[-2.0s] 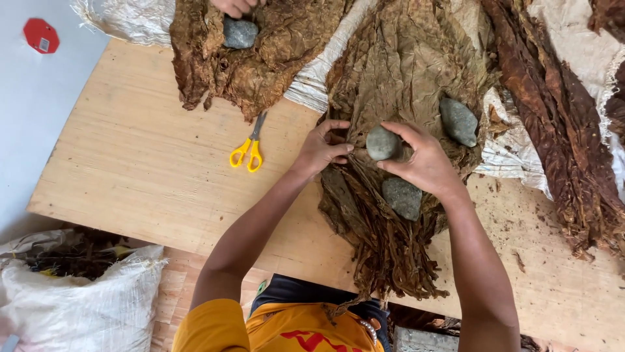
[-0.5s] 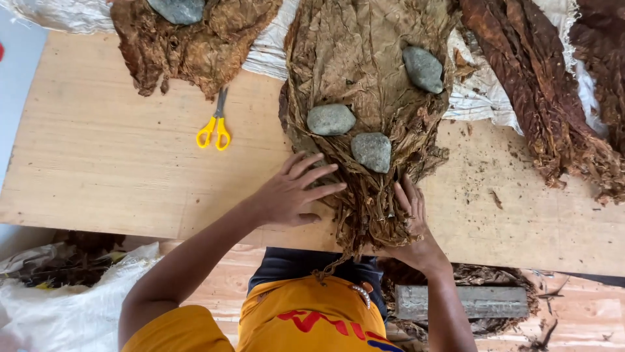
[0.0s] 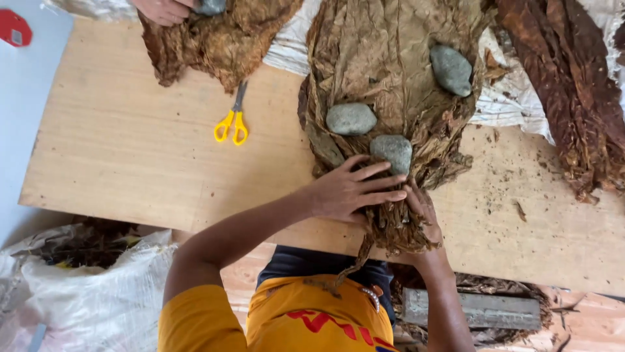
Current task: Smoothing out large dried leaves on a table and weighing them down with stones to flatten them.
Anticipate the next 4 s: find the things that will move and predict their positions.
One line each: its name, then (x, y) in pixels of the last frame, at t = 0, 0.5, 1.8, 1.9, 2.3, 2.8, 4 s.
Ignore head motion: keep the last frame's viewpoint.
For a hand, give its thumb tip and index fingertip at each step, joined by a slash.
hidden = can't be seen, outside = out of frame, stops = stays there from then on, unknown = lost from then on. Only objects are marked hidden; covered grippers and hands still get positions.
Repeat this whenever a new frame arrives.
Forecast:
broad olive-brown dried leaves: (386, 83) (387, 79) (394, 124) (395, 120) (418, 123) (415, 111) (390, 92)
left hand: (375, 233)/(404, 200) (368, 218)/(405, 190) (422, 295)/(452, 248) (412, 293)/(449, 255) outside/(533, 346) outside (407, 242)/(468, 247)
right hand: (393, 221)/(405, 191) (403, 266)/(420, 238) (425, 267)/(442, 238) (438, 271)/(469, 226) (475, 231)/(489, 191) (483, 180)/(482, 168) (420, 34)/(426, 27)

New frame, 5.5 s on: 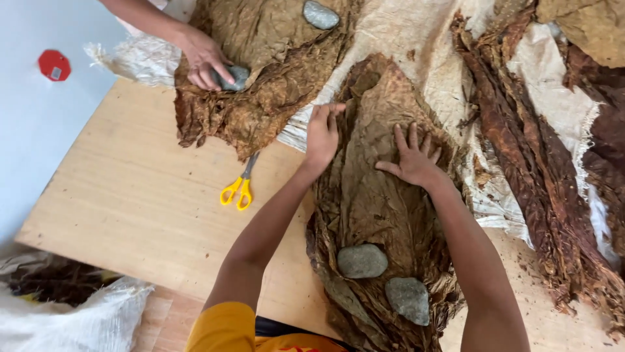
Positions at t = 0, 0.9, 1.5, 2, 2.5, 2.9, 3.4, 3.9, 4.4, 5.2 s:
dark blue-gray oval stone: hidden (385, 98) (385, 98) (385, 98) (385, 102) (386, 62) (395, 125) (383, 99) stops
left hand: (331, 115)/(343, 107) (406, 141)/(409, 137) (360, 118)/(348, 121) (411, 156)/(406, 157) (377, 119)/(384, 90) (390, 75)/(385, 45) (395, 138)/(400, 117) (382, 109)/(384, 91) (389, 164)/(377, 137) (372, 161)/(366, 134)
right hand: (373, 163)/(396, 126) (375, 164)/(393, 137) (373, 162)/(398, 126) (380, 170)/(394, 167) (367, 166)/(393, 129) (367, 164)/(393, 126) (366, 165)/(392, 135) (366, 164)/(392, 127) (369, 166)/(389, 131) (410, 122)/(418, 119)

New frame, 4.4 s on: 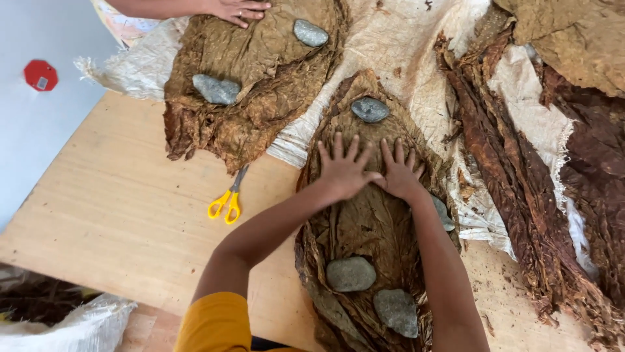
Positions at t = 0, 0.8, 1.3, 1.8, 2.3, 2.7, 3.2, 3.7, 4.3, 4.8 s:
broad olive-brown dried leaves: (369, 215) (373, 205) (374, 207) (381, 212) stops
left hand: (383, 172)/(371, 145) (366, 168)/(360, 142) (367, 169)/(361, 143) (364, 172)/(361, 145) (363, 168)/(359, 142) (370, 166)/(362, 139) (367, 167)/(360, 143) (363, 164)/(360, 143) stops
right hand: (363, 173)/(383, 140) (403, 132)/(411, 129) (421, 129)/(429, 128) (423, 171)/(429, 145) (494, 229)/(509, 193) outside outside (430, 200)/(431, 179) (478, 187)/(490, 170) (457, 198)/(455, 192)

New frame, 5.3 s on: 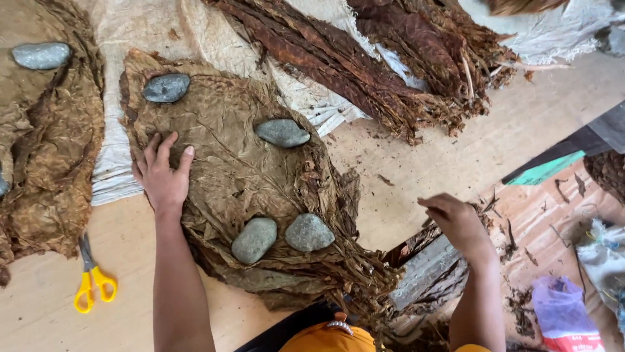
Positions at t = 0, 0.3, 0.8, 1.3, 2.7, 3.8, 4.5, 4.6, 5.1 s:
left hand: (193, 150)/(176, 134) (190, 150)/(176, 136) (191, 150)/(176, 135) (190, 147)/(175, 133) (193, 148)/(177, 132) (192, 148)/(177, 132) (191, 147)/(176, 132) (192, 148)/(177, 132) (324, 227)/(319, 188)
right hand: (426, 215)/(418, 206) (402, 205)/(401, 185) (401, 246)/(399, 229) (347, 159)/(346, 154) (330, 141)/(324, 123) (332, 143)/(326, 122) (332, 143)/(326, 122) (332, 142)/(326, 123) (337, 134)/(330, 120)

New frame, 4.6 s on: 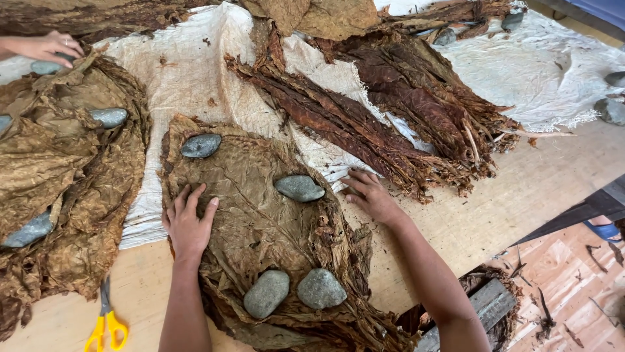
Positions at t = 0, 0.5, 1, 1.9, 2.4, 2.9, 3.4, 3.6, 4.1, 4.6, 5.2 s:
narrow folded brown leaf with stem: hidden hidden hidden hidden hidden hidden hidden hidden (366, 129) (372, 113) (367, 116)
left hand: (216, 199)/(204, 184) (332, 278)/(329, 239) outside/(350, 285) (327, 340)/(345, 275) (330, 327)/(347, 283) (345, 270)/(347, 242) (312, 230)/(298, 208) stops
right hand: (344, 198)/(338, 180) (349, 190)/(343, 177) (349, 192)/(344, 178) (348, 193)/(343, 177) (348, 193)/(342, 179) (362, 178)/(358, 174) (375, 154)/(394, 141) (381, 164)/(401, 150) (391, 146)/(398, 143) (406, 119)/(408, 125) (407, 140)/(405, 142)

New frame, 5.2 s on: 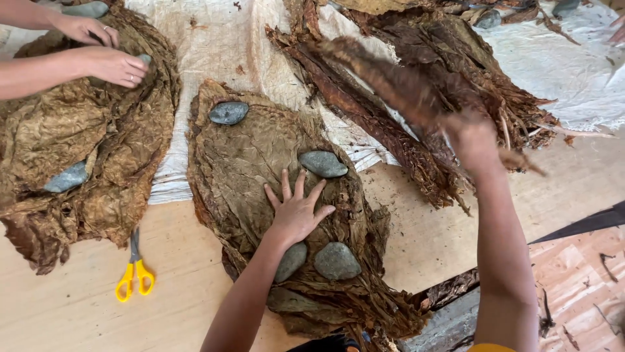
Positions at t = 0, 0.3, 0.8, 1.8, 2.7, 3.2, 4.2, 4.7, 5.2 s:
narrow folded brown leaf with stem: (405, 95) (404, 114) (354, 168) (377, 167) (355, 175) (347, 172) (367, 167) (369, 175) (375, 195)
dark reddish-brown dried leaf: hidden hidden (385, 119) (368, 101) (340, 120) (397, 67) (385, 94) (355, 97) (349, 140)
left hand: (335, 205)/(323, 183) (335, 204)/(322, 182) (334, 204)/(322, 184) (336, 172)/(320, 164) (343, 133)/(299, 139) (324, 156)/(303, 152) (362, 143)/(326, 134) (357, 149)/(349, 133) (362, 159)/(330, 134)
right hand: (442, 124)/(439, 126) (432, 129)/(434, 123) (368, 209)/(359, 196) (389, 123)/(398, 113) (368, 144)/(372, 132) (422, 90)/(425, 82) (412, 129)/(432, 121) (383, 140)/(384, 141) (375, 155)/(373, 152)

